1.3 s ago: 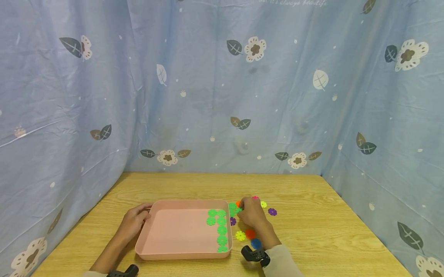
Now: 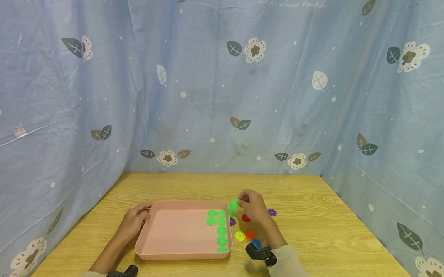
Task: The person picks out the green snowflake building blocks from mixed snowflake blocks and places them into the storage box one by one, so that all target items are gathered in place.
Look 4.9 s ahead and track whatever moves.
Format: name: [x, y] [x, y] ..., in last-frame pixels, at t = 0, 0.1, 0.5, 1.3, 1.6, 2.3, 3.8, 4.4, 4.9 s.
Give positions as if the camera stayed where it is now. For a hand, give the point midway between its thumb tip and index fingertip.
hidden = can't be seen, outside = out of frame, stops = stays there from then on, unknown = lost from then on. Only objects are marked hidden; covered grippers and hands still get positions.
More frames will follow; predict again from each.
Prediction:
green snowflake block: [236, 203] [235, 202] [233, 201] [220, 210] [216, 215] [210, 224] [210, 230] stops
right hand: [239, 203] [239, 203] [237, 200] [223, 209] [220, 214] [214, 223] [211, 227] stops

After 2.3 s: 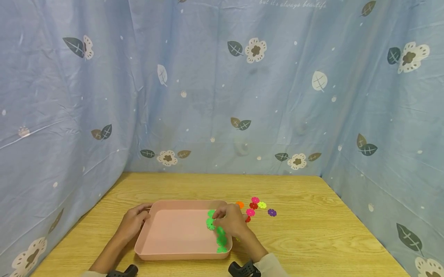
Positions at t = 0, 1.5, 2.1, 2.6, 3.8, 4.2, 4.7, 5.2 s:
right hand: [214, 224] [212, 227] [213, 228] [214, 227] [228, 207] [231, 209] [230, 214] [232, 216]

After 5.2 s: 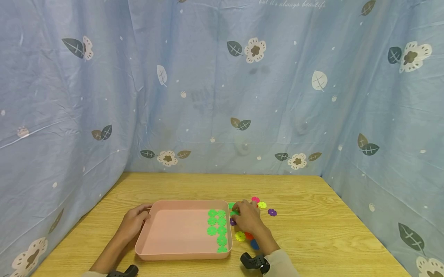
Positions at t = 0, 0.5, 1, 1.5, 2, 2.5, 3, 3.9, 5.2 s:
green snowflake block: [234, 213] [235, 214] [236, 213] [237, 210] [237, 207] [235, 206] [224, 215] [213, 235] [211, 241]
right hand: [233, 216] [235, 216] [238, 213] [240, 208] [240, 205] [236, 204] [227, 212] [215, 231] [213, 238]

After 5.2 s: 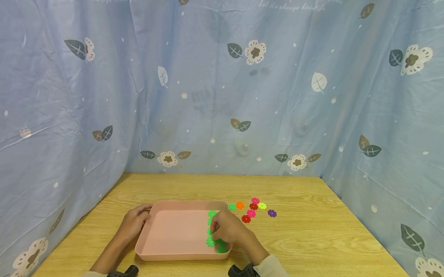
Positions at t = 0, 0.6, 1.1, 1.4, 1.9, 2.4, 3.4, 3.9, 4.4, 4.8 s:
right hand: [213, 239] [214, 233] [218, 220] [225, 212] [232, 206] [232, 207] [232, 212] [233, 213] [233, 212] [235, 209]

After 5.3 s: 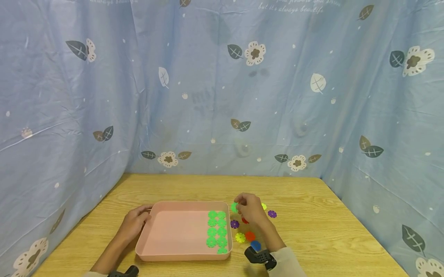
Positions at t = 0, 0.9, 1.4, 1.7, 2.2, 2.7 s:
green snowflake block: [234, 208] [227, 210] [220, 220] [216, 229] [214, 244] [212, 249]
right hand: [237, 206] [228, 209] [222, 219] [218, 226] [215, 239] [213, 247]

